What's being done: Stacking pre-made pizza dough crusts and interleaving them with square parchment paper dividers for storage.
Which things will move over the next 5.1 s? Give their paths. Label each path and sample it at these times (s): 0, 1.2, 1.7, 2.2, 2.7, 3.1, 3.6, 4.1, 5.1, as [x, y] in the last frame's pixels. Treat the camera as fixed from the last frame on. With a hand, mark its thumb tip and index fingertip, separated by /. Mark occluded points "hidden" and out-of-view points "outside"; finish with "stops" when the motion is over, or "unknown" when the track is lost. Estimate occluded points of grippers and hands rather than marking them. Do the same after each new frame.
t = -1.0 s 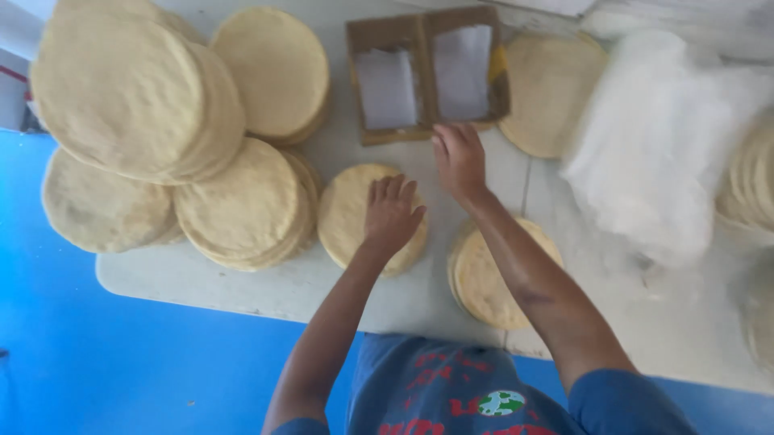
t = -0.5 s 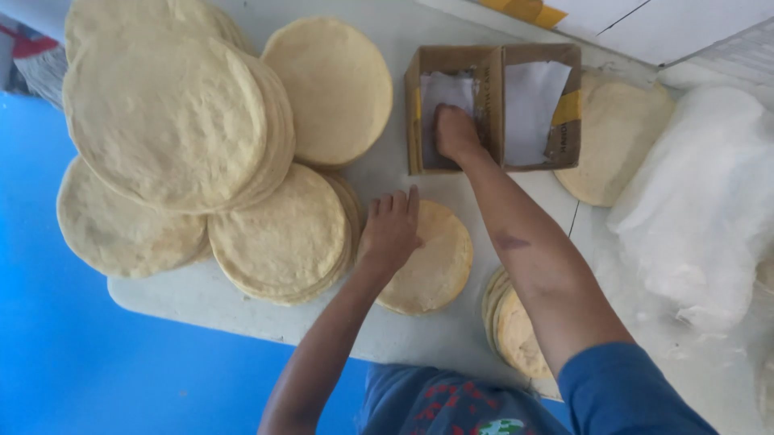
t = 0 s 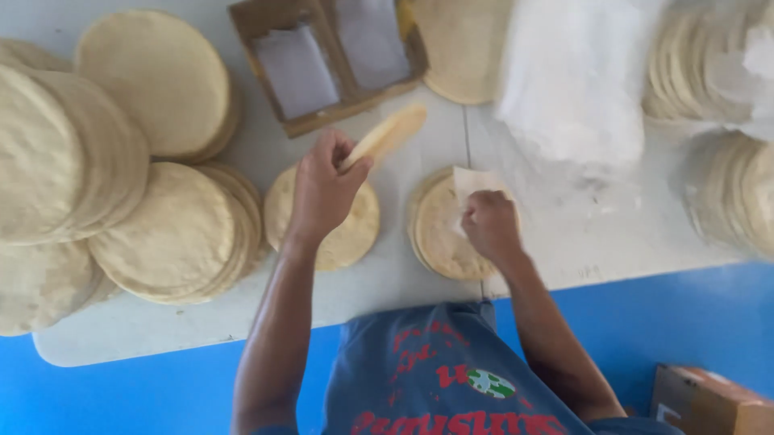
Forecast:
small round pizza crust: [383, 137] [456, 230] [456, 230] [456, 230] [456, 230] [456, 230] [456, 230] hidden hidden
small round pizza crust: [323, 216] [323, 216] [323, 216] [312, 230] [298, 175] [388, 181] [517, 194] [503, 212] [436, 223]
square parchment paper sheet: [296, 70] [296, 70] [284, 59] [271, 76] [322, 103] [477, 169] [477, 229] hidden hidden
left hand: [371, 167]/[352, 164] [405, 198]/[384, 169] [292, 206]/[257, 175] [292, 204]/[273, 193] [298, 199]/[271, 191] [373, 199]/[353, 193] [503, 217]/[502, 216] [502, 241]/[509, 232] [384, 209]/[361, 199]
right hand: [467, 213]/[469, 209] [421, 174]/[433, 157] [267, 88]/[268, 87] [284, 81]/[285, 86] [351, 99]/[354, 97] [509, 173]/[513, 171] [513, 235]/[516, 230] [473, 243]/[475, 223] [490, 223]/[486, 218]

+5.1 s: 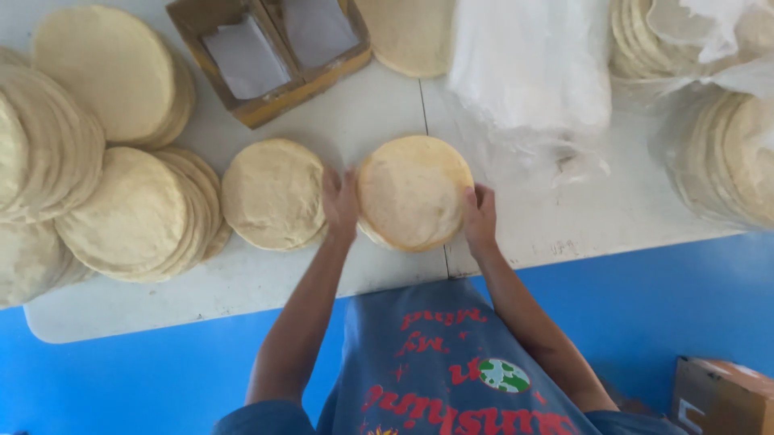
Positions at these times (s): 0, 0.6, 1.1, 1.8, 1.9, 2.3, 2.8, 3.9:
small round pizza crust: [273, 193] [273, 193] [273, 193] [273, 193] [273, 193] [273, 193] [260, 174] [408, 202]
square parchment paper sheet: [246, 58] [246, 58] [246, 58] [246, 58] [246, 58] [247, 42] [388, 143] hidden
left hand: [362, 181]/[341, 173] [406, 196]/[384, 162] [408, 186]/[393, 148] [283, 171]/[249, 134] [280, 170]/[248, 133] [274, 163]/[244, 126] [257, 144]/[248, 126] [340, 186]/[314, 167]
right hand: [469, 188]/[468, 185] [441, 184]/[462, 154] [420, 165]/[430, 136] [258, 66]/[253, 66] [257, 60]/[253, 58] [264, 67]/[263, 69] [392, 143]/[394, 138] [434, 147]/[440, 138]

